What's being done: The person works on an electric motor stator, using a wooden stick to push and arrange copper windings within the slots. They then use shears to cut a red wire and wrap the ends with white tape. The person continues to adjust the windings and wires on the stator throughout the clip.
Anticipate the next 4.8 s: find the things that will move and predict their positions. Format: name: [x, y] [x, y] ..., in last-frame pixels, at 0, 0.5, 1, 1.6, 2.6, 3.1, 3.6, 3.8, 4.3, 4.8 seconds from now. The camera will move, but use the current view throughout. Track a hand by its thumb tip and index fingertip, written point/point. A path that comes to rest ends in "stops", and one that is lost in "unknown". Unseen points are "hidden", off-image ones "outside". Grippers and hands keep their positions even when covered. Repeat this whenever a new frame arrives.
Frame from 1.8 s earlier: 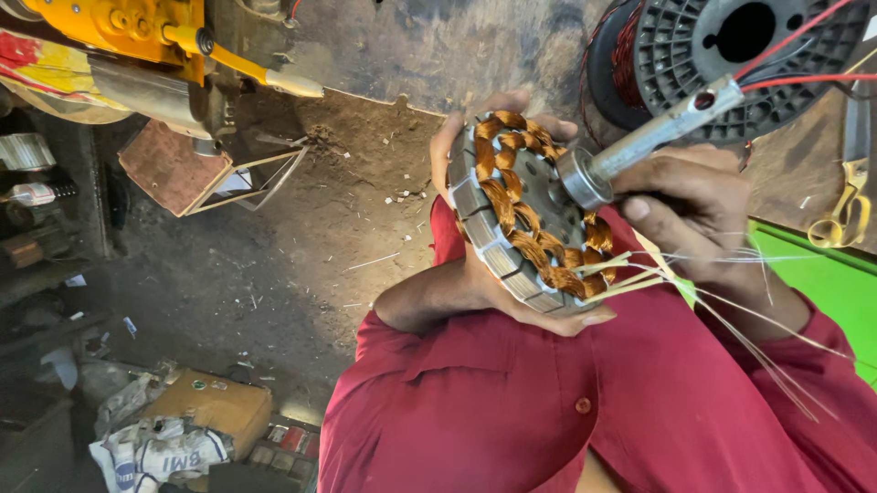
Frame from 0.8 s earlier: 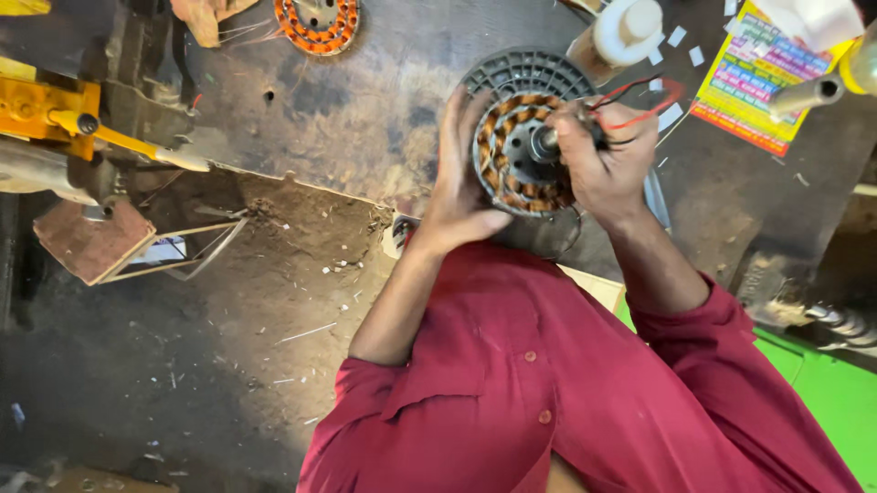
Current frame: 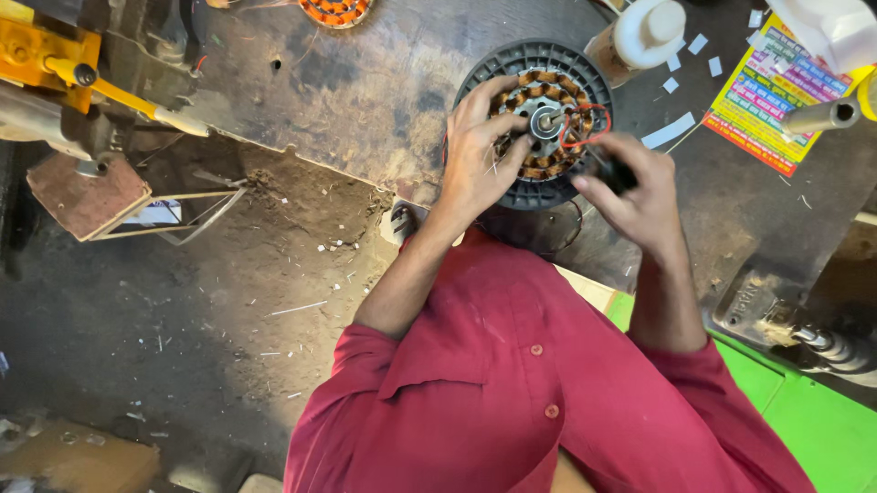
copper-wound motor stator with shaft and lead wires: [541, 126] [542, 125] [545, 121] [546, 120] [548, 117] [552, 120] [553, 119] [555, 123] [553, 135] [564, 164]
green-handled screwdriver: [607, 164] [586, 203] [580, 190] [596, 184] [607, 169] [610, 162] [589, 155] [645, 186] [759, 199] [759, 199]
left hand: [525, 144]/[525, 125] [528, 141]/[524, 124] [528, 137]/[523, 127] [529, 132]/[530, 118] [520, 134]/[521, 124] [522, 138]/[520, 138] [519, 140]/[515, 141] [519, 139]/[517, 139] [504, 139]/[498, 142] [542, 213]/[538, 206]
right hand: [577, 180]/[589, 143] [576, 216]/[574, 184] [557, 189]/[553, 160] [572, 194]/[570, 164] [565, 189]/[559, 158] [568, 194]/[565, 159] [552, 197]/[548, 161] [620, 207]/[624, 178] [661, 192]/[673, 175] [570, 202]/[576, 179]

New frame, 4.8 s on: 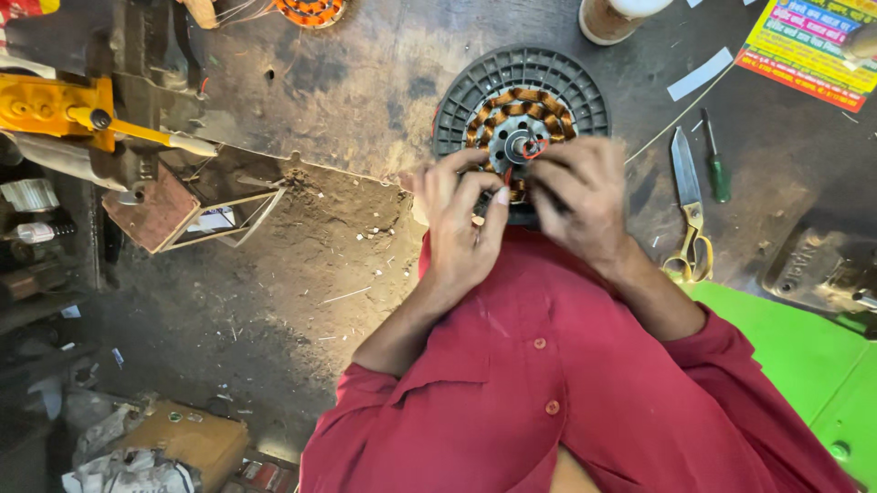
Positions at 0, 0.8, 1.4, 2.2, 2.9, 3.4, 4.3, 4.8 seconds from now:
left hand: [503, 195]/[498, 187] [516, 204]/[481, 131] [516, 198]/[491, 137] [526, 184]/[529, 168] [517, 169]/[514, 158] [514, 183]/[510, 174] [520, 177]/[516, 168] [497, 190]/[492, 185]
right hand: [534, 180]/[533, 156] [523, 185]/[520, 184] [521, 183]/[523, 183] [527, 183]/[540, 172] [528, 173]/[534, 161] [539, 146]/[546, 140] [526, 175]/[531, 164] [533, 160]/[539, 154]

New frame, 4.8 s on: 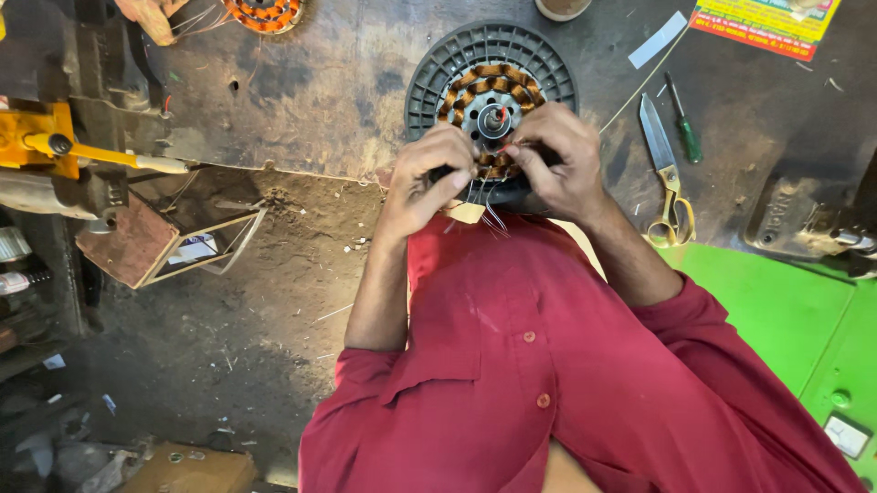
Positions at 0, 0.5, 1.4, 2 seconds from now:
copper-wound motor stator with shaft and lead wires: [492, 120] [494, 117] [457, 136] [457, 136]
left hand: [477, 179]/[471, 174] [451, 135]/[445, 135] [315, 156]/[320, 159] [332, 164]/[330, 167]
right hand: [513, 145]/[518, 139] [539, 147]/[545, 143] outside outside

